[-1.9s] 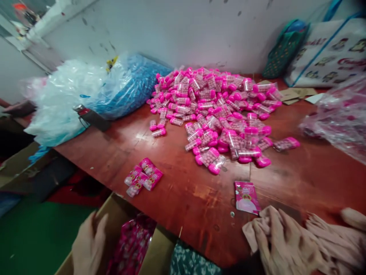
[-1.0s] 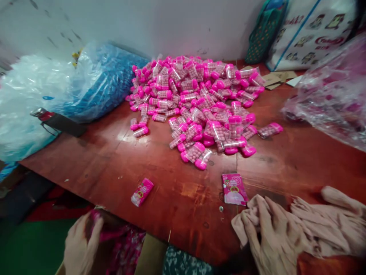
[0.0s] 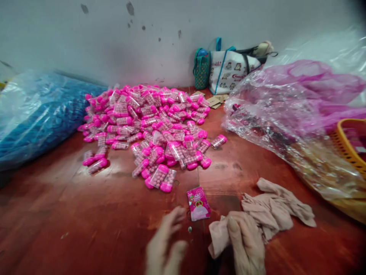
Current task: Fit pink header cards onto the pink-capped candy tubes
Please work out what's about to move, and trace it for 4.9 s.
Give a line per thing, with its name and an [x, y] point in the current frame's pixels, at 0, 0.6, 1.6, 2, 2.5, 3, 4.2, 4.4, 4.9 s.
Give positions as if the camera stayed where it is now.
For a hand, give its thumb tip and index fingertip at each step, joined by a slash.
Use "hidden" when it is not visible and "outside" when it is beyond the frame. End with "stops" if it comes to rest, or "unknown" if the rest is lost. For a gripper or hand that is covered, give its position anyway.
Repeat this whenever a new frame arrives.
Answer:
beige cloth: [264, 214] [253, 216] [253, 213] [256, 219] stops
pink printed header sleeve: [198, 204] [198, 204] [198, 204] [195, 199] [199, 199] [191, 201] [176, 203] [176, 208] [163, 205]
pink-capped candy tube: [219, 141] [219, 141] [219, 141] [219, 141] [219, 141] [219, 141] [219, 141] [219, 141] [207, 163]
left hand: [177, 243]/[176, 215] [208, 214]/[202, 219] [186, 183]/[172, 166] [184, 200]/[181, 185] [191, 213]/[190, 198] [188, 198]/[188, 197] [178, 206]/[171, 199] [177, 209]/[175, 210] [156, 196]/[156, 199]
right hand: [230, 224]/[225, 226] [226, 181]/[220, 176] [224, 206]/[227, 219] [203, 198]/[205, 203] [211, 194]/[210, 204] [187, 209]/[188, 214] [188, 218]/[184, 226] [186, 215]/[182, 220] [199, 172]/[202, 173]

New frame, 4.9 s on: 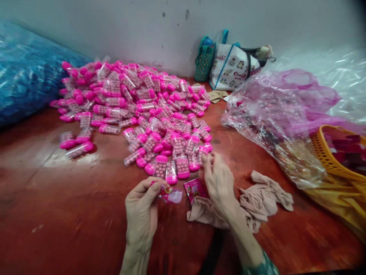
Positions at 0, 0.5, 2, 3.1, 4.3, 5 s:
pink printed header sleeve: [169, 192] [157, 189] [169, 193] [167, 202] [162, 199] [175, 210]
pink-capped candy tube: [204, 156] [194, 181] [193, 201] [190, 212] [199, 194] [202, 187]
left hand: [162, 183]/[161, 186] [146, 182]/[148, 182] [157, 183]/[161, 189] [174, 197]/[173, 192] [169, 194]/[169, 186] [183, 206]/[183, 196]
right hand: [204, 161]/[204, 163] [192, 183]/[188, 172] [187, 210]/[189, 187] [189, 221]/[183, 197] [197, 199]/[194, 185] [181, 211]/[184, 218]

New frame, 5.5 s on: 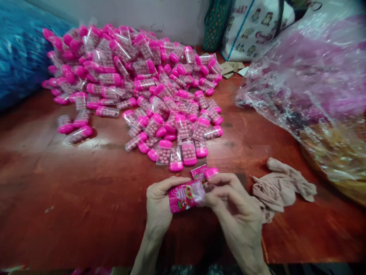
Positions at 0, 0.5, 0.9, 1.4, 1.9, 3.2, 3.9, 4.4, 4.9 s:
pink printed header sleeve: [186, 197] [180, 193] [184, 197] [186, 199] [188, 203] [191, 171] [185, 171] [191, 165] [186, 165]
pink-capped candy tube: [212, 177] [216, 179] [213, 191] [215, 193] [216, 203] [212, 192] [198, 195] [202, 187] [195, 185]
left hand: [187, 190]/[186, 180] [182, 187]/[179, 177] [188, 190]/[190, 181] [190, 192]/[190, 183] [193, 194]/[196, 188] [203, 183]/[200, 179] [194, 179]/[197, 173] [205, 182]/[206, 177] [186, 177]/[193, 180]
right hand: [208, 191]/[207, 198] [215, 183]/[213, 173] [210, 197]/[205, 184] [208, 196]/[203, 184] [213, 206]/[202, 190] [207, 197]/[201, 190] [190, 201]/[190, 198] [200, 196]/[192, 196] [195, 192]/[196, 207]

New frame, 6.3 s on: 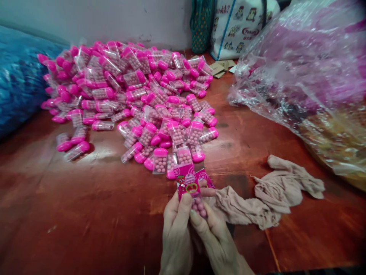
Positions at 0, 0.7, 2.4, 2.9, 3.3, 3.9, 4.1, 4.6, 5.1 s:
beige cloth: [270, 195] [270, 195] [272, 193] [278, 197] [274, 198] stops
pink printed header sleeve: [204, 180] [204, 180] [204, 180] [204, 180] [201, 182] [201, 187] [205, 189] [207, 194] [204, 214]
left hand: [190, 193]/[197, 186] [186, 195]/[197, 190] [191, 226]/[195, 210] [205, 210]/[206, 202] [199, 195]/[202, 189] [190, 197]/[196, 190] [194, 195]/[193, 186] [208, 192]/[208, 195] [208, 201]/[201, 199]
right hand: [191, 213]/[184, 201] [192, 208]/[184, 215] [229, 204]/[225, 212] [222, 188]/[227, 194] [213, 184]/[213, 185] [220, 193]/[212, 193] [221, 186]/[218, 197] [207, 200]/[213, 212] [210, 204]/[209, 226]

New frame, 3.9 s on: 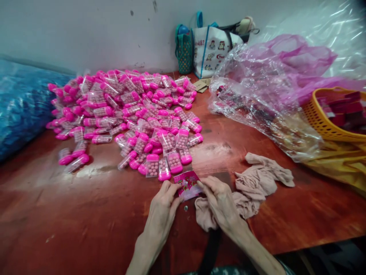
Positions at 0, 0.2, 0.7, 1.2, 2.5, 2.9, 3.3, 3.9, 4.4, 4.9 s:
pink printed header sleeve: [188, 186] [191, 186] [190, 188] [186, 203] [171, 196] [165, 193] [164, 193] [162, 193] [161, 190] [163, 195]
pink-capped candy tube: [185, 155] [185, 155] [185, 155] [185, 155] [185, 155] [184, 157] [188, 166] [187, 170] [187, 194] [181, 207]
left hand: [179, 195]/[184, 188] [180, 191]/[180, 184] [190, 186]/[190, 187] [188, 191]/[183, 190] [168, 184]/[165, 189] [156, 182]/[155, 185] [152, 181]/[153, 183] [151, 182]/[152, 184] [149, 181]/[150, 183] [156, 183]/[155, 186]
right hand: [203, 187]/[197, 189] [202, 180]/[202, 192] [189, 192]/[195, 203] [189, 193]/[190, 212] [178, 194]/[182, 214] [191, 164]/[180, 156] [206, 181]/[189, 164] [201, 171]/[189, 165] [191, 193]/[188, 207] [181, 200]/[180, 218]

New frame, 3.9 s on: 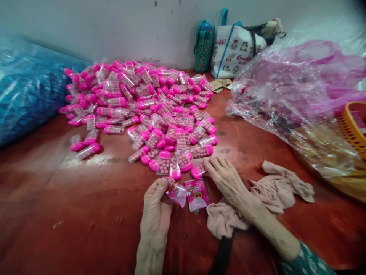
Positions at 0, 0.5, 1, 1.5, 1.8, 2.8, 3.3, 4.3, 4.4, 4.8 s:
pink printed header sleeve: [176, 192] [175, 189] [179, 195] [173, 182] [174, 181] [177, 180] [175, 182] [171, 185] [169, 185] [173, 183]
pink-capped candy tube: [200, 171] [204, 196] [197, 208] [195, 197] [193, 198] [196, 199] [195, 201] [191, 205] [192, 203] [197, 200]
left hand: [167, 179]/[166, 182] [166, 178]/[164, 181] [174, 182]/[171, 184] [178, 184]/[183, 180] [181, 183]/[185, 180] [186, 190]/[195, 187] [182, 192]/[196, 192] [173, 178]/[183, 183] [169, 177]/[181, 179] [172, 176]/[185, 175]
right hand: [216, 173]/[203, 166] [210, 196]/[205, 211] [200, 203]/[196, 221] [197, 205]/[194, 209] [196, 206]/[192, 209] [195, 207]/[195, 195] [196, 211]/[188, 194] [196, 216]/[192, 191] [198, 214]/[192, 192] [203, 209]/[198, 189]

